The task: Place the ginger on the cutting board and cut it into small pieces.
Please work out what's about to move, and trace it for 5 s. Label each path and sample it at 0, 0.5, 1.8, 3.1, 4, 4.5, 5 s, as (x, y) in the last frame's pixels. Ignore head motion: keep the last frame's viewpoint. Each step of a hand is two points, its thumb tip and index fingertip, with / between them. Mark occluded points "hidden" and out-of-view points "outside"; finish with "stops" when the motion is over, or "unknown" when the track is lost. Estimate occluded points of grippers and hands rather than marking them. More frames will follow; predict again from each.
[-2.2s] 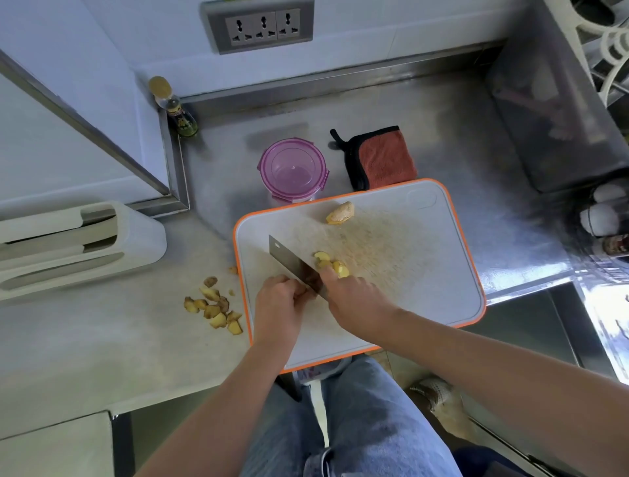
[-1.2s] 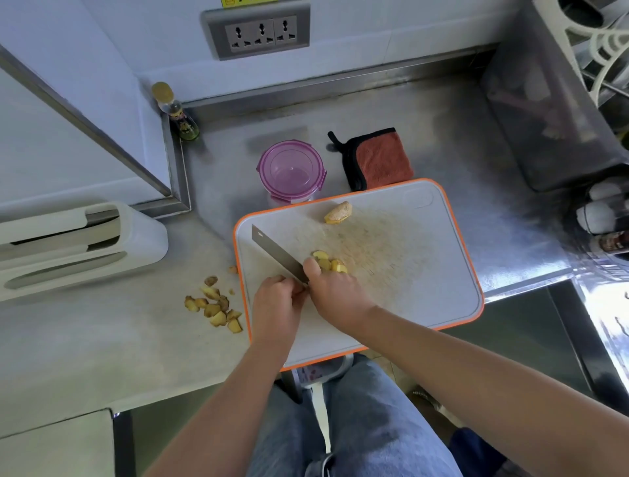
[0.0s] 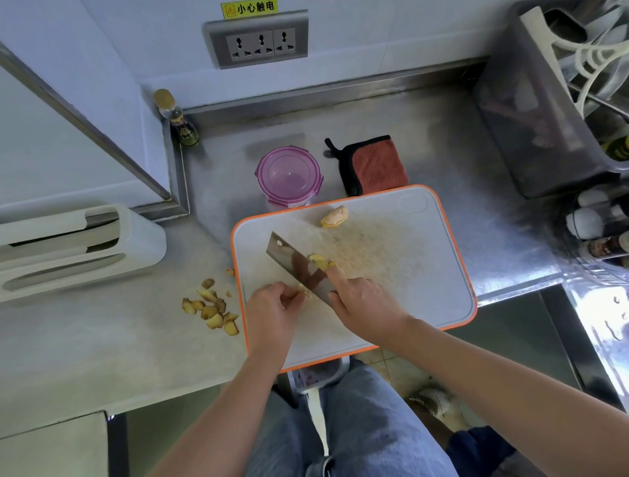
steel kitchen knife: (299, 266) (298, 272) (285, 266) (290, 265) (293, 272) (291, 275) (288, 260)
left hand: (303, 291)/(301, 293) (303, 290)/(300, 293) (300, 293)/(298, 296) (298, 299)/(296, 296) stops
right hand: (331, 288)/(327, 271) (329, 296)/(328, 284) (323, 295)/(317, 283) (321, 290)/(318, 275) (328, 299)/(321, 287) (329, 303)/(321, 289) (313, 289)/(316, 275)

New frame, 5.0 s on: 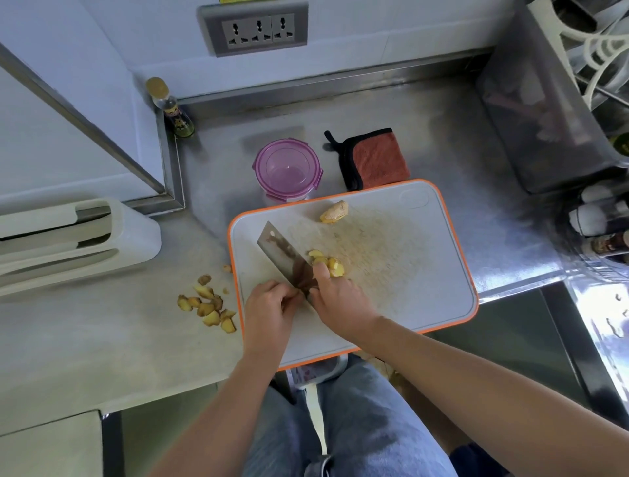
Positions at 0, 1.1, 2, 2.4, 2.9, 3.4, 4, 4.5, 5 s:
steel kitchen knife: (286, 256) (286, 259) (292, 259) (308, 249) (295, 263) (292, 263) stops
left hand: (295, 299)/(297, 300) (294, 304)/(290, 302) (296, 298)/(292, 294) (301, 298)/(292, 297) (299, 297)/(291, 296) (294, 299)/(294, 295) (290, 285)/(290, 286) (290, 288)/(291, 290) (289, 289)/(293, 292)
right hand: (312, 286)/(315, 271) (314, 292)/(317, 284) (317, 290)/(319, 276) (329, 280)/(332, 266) (322, 290)/(324, 277) (317, 290)/(320, 281) (314, 293)/(316, 279) (316, 297)/(316, 278) (310, 293)/(310, 284)

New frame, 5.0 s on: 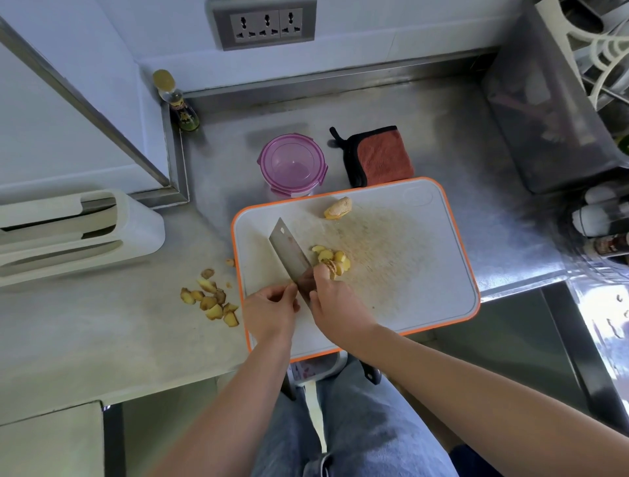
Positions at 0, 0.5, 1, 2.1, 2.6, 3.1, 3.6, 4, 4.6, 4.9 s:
steel kitchen knife: (293, 258) (286, 255) (306, 249) (293, 260) (300, 247) (388, 219) (373, 229) (370, 231) stops
peeled ginger chunk: (338, 208) (338, 208) (338, 208) (338, 208) (338, 208) (338, 208) (340, 213) (341, 228) (348, 260) (347, 260)
pile of yellow ginger slices: (332, 261) (332, 261) (332, 261) (284, 274) stops
left hand: (292, 284)/(297, 287) (291, 285)/(295, 285) (292, 278)/(297, 289) (270, 284)/(271, 279) (261, 284)/(268, 281) (325, 233)/(327, 220) (337, 221)/(340, 200) (344, 233)/(333, 222) (356, 264)/(347, 256) (355, 261)/(348, 252)
right hand: (314, 288)/(314, 279) (309, 287)/(310, 282) (328, 278)/(329, 267) (321, 297)/(316, 280) (331, 284)/(324, 270) (397, 253)/(400, 247) (390, 261)/(394, 256) (387, 262)/(386, 254) (391, 263)/(390, 258) (390, 263)/(389, 260)

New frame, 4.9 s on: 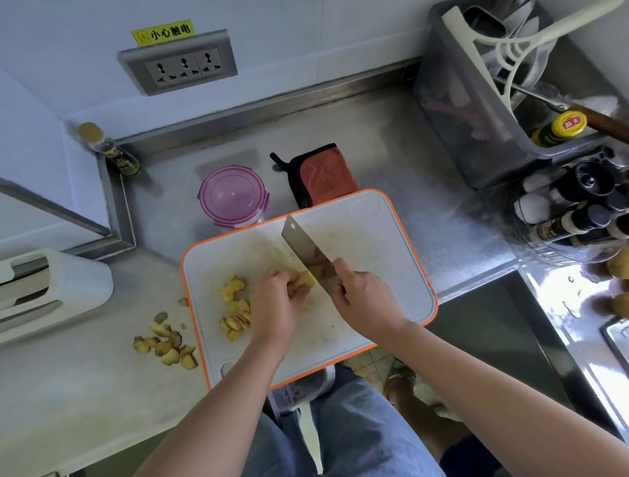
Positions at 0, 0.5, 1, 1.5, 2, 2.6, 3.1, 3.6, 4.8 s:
steel kitchen knife: (310, 254) (307, 261) (304, 258) (322, 248) (311, 258) (311, 267) (301, 260) (297, 257) (308, 248)
peeled ginger chunk: (301, 282) (301, 283) (302, 281) (303, 288) (305, 293) stops
left hand: (307, 283)/(299, 275) (307, 283)/(300, 275) (307, 282)/(300, 277) (297, 307)/(300, 286) (312, 299)/(302, 288) (312, 298)/(307, 285) (310, 305)/(306, 295) (311, 298)/(307, 290) (314, 300)/(303, 289)

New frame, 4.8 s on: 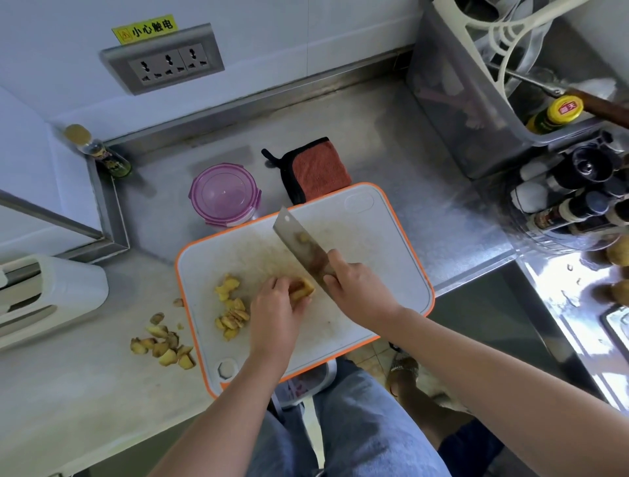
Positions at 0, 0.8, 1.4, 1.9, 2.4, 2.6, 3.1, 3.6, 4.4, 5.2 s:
steel kitchen knife: (301, 245) (296, 259) (300, 266) (284, 251) (299, 245) (297, 258) (296, 262) (299, 264) (285, 259) (310, 235)
right hand: (327, 273)/(331, 271) (323, 286)/(321, 275) (335, 293)/(323, 270) (314, 281)/(316, 271) (327, 274)/(331, 268) (322, 285)/(322, 275) (322, 289)/(325, 278) (327, 290)/(325, 273) (327, 289)/(315, 277) (327, 262)/(333, 260)

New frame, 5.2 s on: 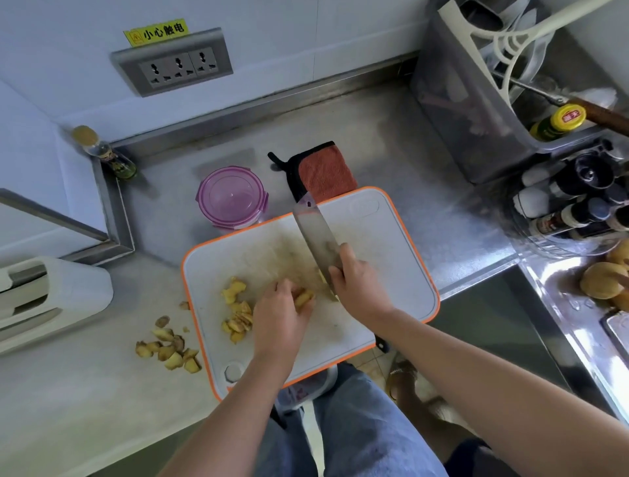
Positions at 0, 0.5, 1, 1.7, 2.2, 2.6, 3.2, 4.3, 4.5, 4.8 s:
steel kitchen knife: (317, 238) (326, 253) (303, 264) (295, 266) (306, 256) (305, 265) (302, 273) (298, 262) (297, 267) (302, 276)
left hand: (313, 294)/(295, 287) (288, 322)/(310, 301) (306, 301)/(298, 293) (308, 300)/(301, 294) (309, 299)/(297, 294) (310, 299)/(298, 294) (308, 299)/(296, 293) (305, 316)/(293, 301) (303, 311)/(295, 301) (303, 307)/(296, 300)
right hand: (334, 265)/(340, 263) (344, 279)/(350, 277) (330, 291)/(334, 284) (332, 297)/(324, 283) (327, 284)/(332, 275) (331, 289)/(336, 285) (335, 300)/(330, 286) (324, 290)/(328, 280) (321, 293)/(324, 284) (338, 303)/(328, 290)

